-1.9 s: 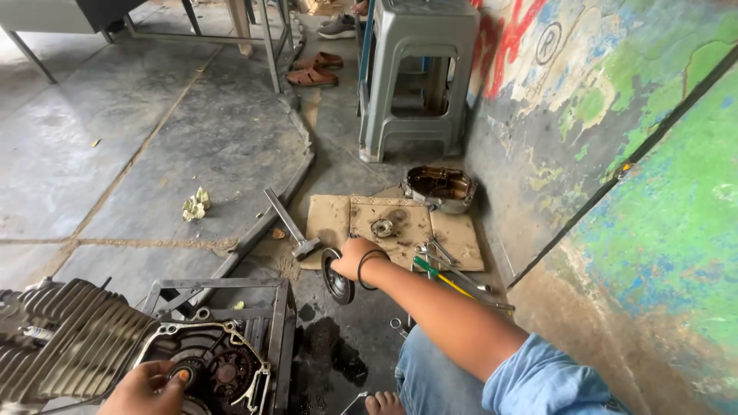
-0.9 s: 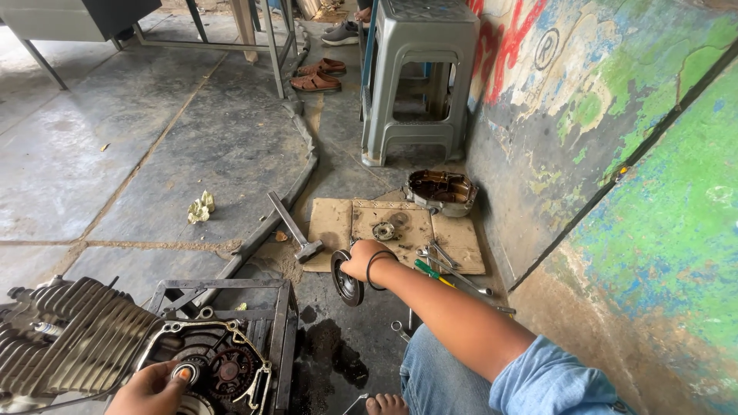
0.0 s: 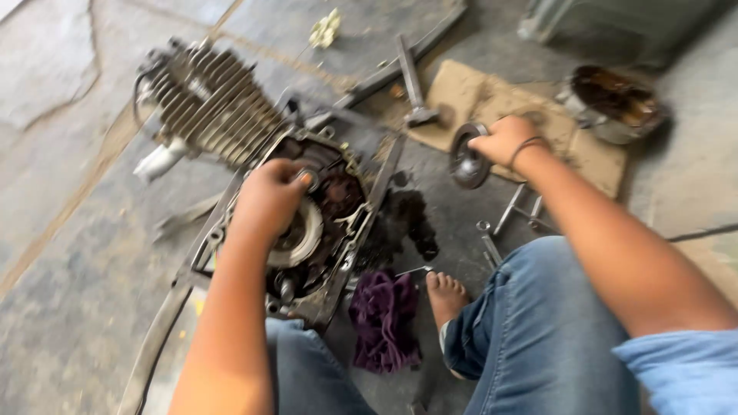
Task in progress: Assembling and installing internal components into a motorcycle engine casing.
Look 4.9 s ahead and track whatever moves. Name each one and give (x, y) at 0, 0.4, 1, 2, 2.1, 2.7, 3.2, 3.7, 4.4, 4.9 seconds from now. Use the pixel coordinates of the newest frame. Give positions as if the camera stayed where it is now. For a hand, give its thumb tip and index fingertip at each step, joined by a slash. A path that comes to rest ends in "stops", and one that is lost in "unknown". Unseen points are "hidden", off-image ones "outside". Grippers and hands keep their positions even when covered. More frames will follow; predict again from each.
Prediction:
round dark metal rotor disc: (470, 156) (465, 171) (462, 167) (397, 148) (357, 170) (360, 173) (345, 174) (339, 192) (336, 187) (345, 186)
small round metal bearing: (308, 180) (314, 201) (277, 179) (236, 189) (235, 200) (219, 225) (222, 227) (225, 229) (253, 219) (250, 221)
left hand: (307, 182)/(293, 172) (313, 197)/(306, 191) (270, 169)/(274, 169) (244, 186)/(235, 180) (242, 199)/(232, 190) (227, 224)/(216, 214) (229, 224)/(217, 214) (236, 227)/(223, 213) (261, 218)/(250, 205) (257, 220)/(249, 207)
right hand: (470, 148)/(487, 147) (469, 160)/(492, 161) (464, 156)/(485, 157) (416, 131)/(413, 141) (385, 155)/(387, 168) (393, 163)/(396, 177) (378, 164)/(371, 182) (369, 180)/(364, 196) (343, 161)/(361, 160) (366, 181)/(392, 192)

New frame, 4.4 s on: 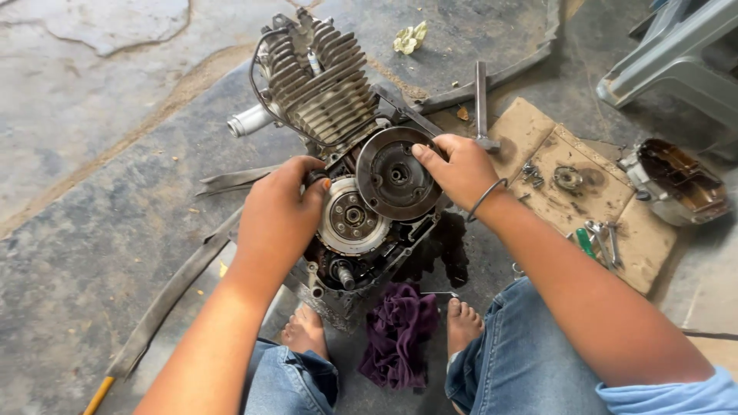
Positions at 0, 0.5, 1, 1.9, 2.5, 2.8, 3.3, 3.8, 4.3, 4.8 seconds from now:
round dark metal rotor disc: (399, 174) (405, 176) (398, 185) (401, 187) (402, 185) (401, 186) (400, 189) (404, 188) (405, 187) (396, 189)
small round metal bearing: (316, 180) (313, 182) (337, 198) (343, 180) (335, 186) (336, 190) stops
left hand: (324, 182)/(318, 166) (321, 183)/(316, 167) (346, 203)/(340, 185) (353, 189)/(346, 169) (347, 194)/(340, 175) (346, 195)/(338, 173) (340, 201)/(332, 181) (340, 197)/(330, 179) (344, 195)/(336, 177) (345, 195)/(337, 177)
right hand: (416, 150)/(431, 155) (428, 178)/(447, 196) (390, 254)/(396, 258) (399, 200)/(391, 179) (403, 196)/(410, 182) (386, 182)/(411, 177) (407, 201)/(400, 191) (404, 198)/(409, 186) (419, 196)/(398, 186) (415, 197)/(400, 188)

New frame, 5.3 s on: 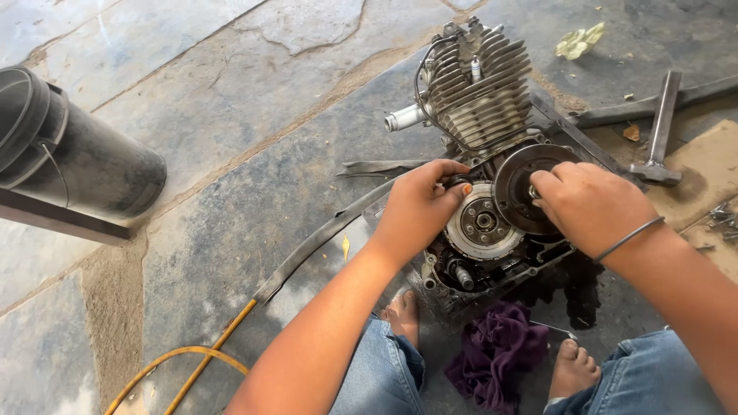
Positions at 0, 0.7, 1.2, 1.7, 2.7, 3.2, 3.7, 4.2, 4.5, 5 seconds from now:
right hand: (542, 202)/(540, 185) (538, 199)/(554, 189) (532, 184)/(568, 190) (533, 194)/(562, 180) (537, 193)/(559, 185) (534, 191)/(562, 190) (556, 196)/(554, 169) (531, 190)/(561, 194) (538, 202)/(558, 183) (541, 201)/(558, 181)

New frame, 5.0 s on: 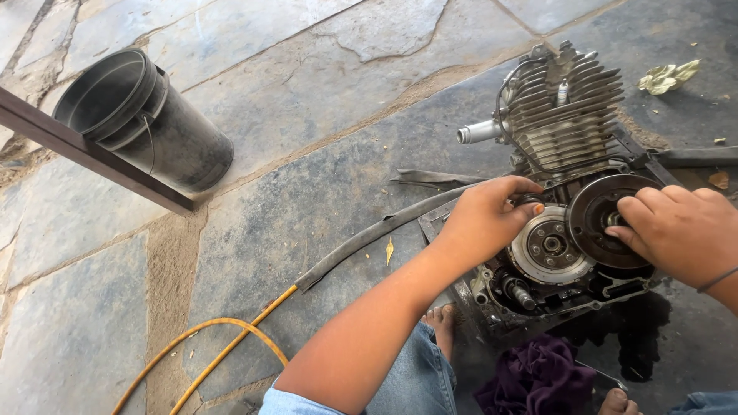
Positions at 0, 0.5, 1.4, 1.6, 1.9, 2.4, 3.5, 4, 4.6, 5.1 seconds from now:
round dark metal rotor disc: (617, 221) (619, 217) (623, 220) (613, 223) (602, 218) (618, 224) (620, 216) (612, 218) (616, 221) (622, 221)
right hand: (613, 234)/(636, 215) (606, 216)/(653, 228) (619, 229)/(633, 209) (607, 228)/(629, 221) (595, 220)/(629, 225) (608, 227)/(643, 227) (611, 224)/(628, 209) (610, 221)/(624, 213) (610, 226)/(641, 228) (615, 230)/(644, 227)

